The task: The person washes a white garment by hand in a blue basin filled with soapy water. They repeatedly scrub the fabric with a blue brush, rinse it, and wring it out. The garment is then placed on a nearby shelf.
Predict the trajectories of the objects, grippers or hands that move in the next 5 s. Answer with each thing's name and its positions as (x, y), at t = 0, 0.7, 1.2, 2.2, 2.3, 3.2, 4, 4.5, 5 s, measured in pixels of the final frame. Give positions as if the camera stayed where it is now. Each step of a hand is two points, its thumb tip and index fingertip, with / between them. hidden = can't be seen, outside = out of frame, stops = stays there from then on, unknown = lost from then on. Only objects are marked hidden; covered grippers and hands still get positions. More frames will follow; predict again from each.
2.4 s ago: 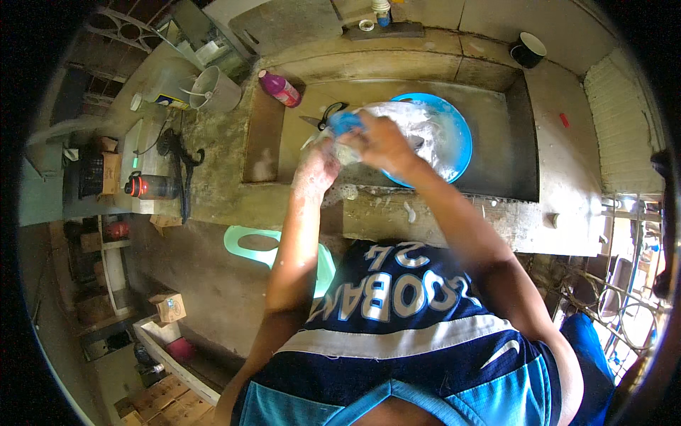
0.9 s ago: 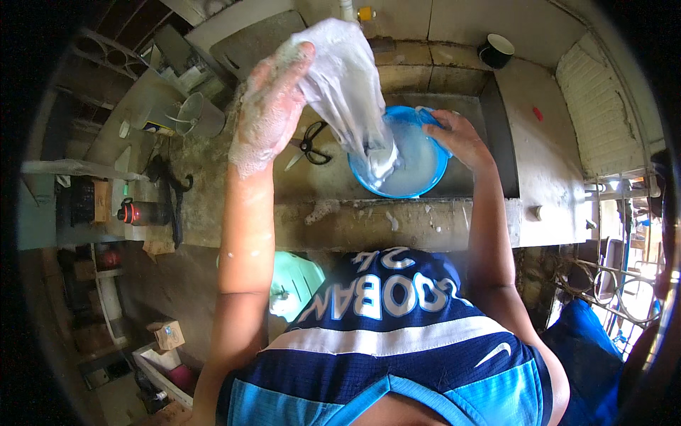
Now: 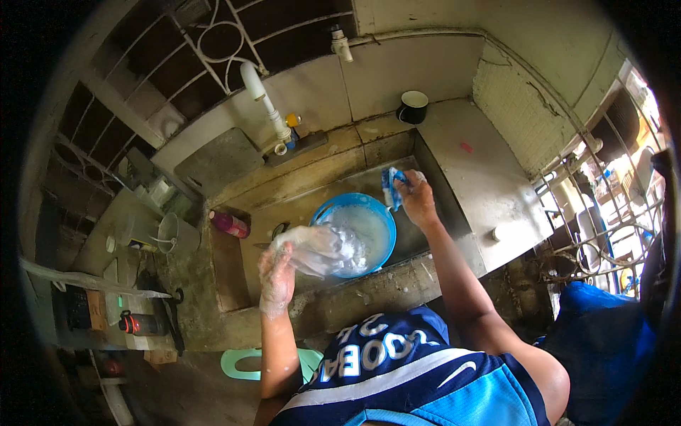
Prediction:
white garment: (317, 249) (326, 259) (323, 253) (320, 249) (333, 243) (365, 240) stops
blue scrub brush: (394, 186) (424, 132) (502, 103) hidden hidden hidden hidden hidden hidden
left hand: (284, 248)/(289, 237) (296, 264)/(304, 253) (306, 232)/(314, 223) (293, 240)/(303, 237) (316, 246)/(325, 242) (360, 231)/(368, 223) (370, 226)/(380, 219) stops
right hand: (399, 179)/(402, 177) (433, 134)/(434, 140) (523, 110)/(521, 114) unknown

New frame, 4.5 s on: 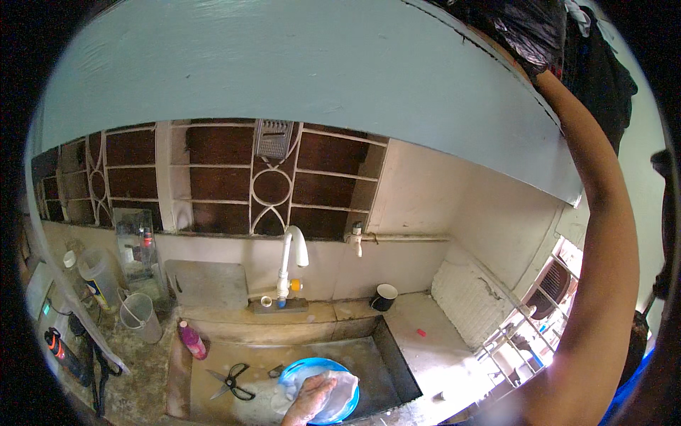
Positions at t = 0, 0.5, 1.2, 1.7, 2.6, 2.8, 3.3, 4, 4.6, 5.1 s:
white garment: (337, 394) (337, 395) (316, 378) (341, 357) (284, 349) (281, 342) (307, 297) (306, 360) (295, 388) (271, 365)
left hand: (335, 385)/(343, 382) (338, 385)/(347, 381) (328, 364)/(332, 358) (321, 387)/(312, 372) (307, 352)/(296, 336) (307, 350)/(297, 336) (302, 357)/(294, 346) (302, 332)/(311, 331) (294, 377)/(286, 367) (260, 340)/(270, 341)
right hand: (499, 60)/(494, 49) (499, 56)/(494, 45) (467, 289)/(471, 261) (359, 327)/(354, 322) (282, 338)/(288, 320) (281, 333)/(290, 314) (320, 293)/(317, 281) (344, 376)/(332, 373) (308, 363)/(292, 365) (302, 358)/(289, 353)

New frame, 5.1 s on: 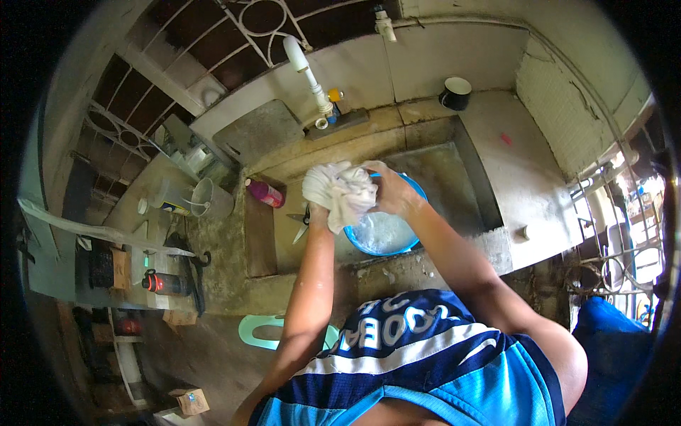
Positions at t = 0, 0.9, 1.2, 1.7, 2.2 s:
white garment: (340, 192) (379, 182) (355, 187) (335, 200) (313, 227)
left hand: (328, 167)/(338, 165) (355, 170)/(363, 168) (341, 186)/(346, 186) (301, 193)/(316, 183) (279, 224)/(286, 216)
right hand: (366, 178)/(359, 173) (366, 183)/(365, 175) (348, 186)/(347, 180) (402, 182)/(409, 168) (425, 202)/(426, 189)

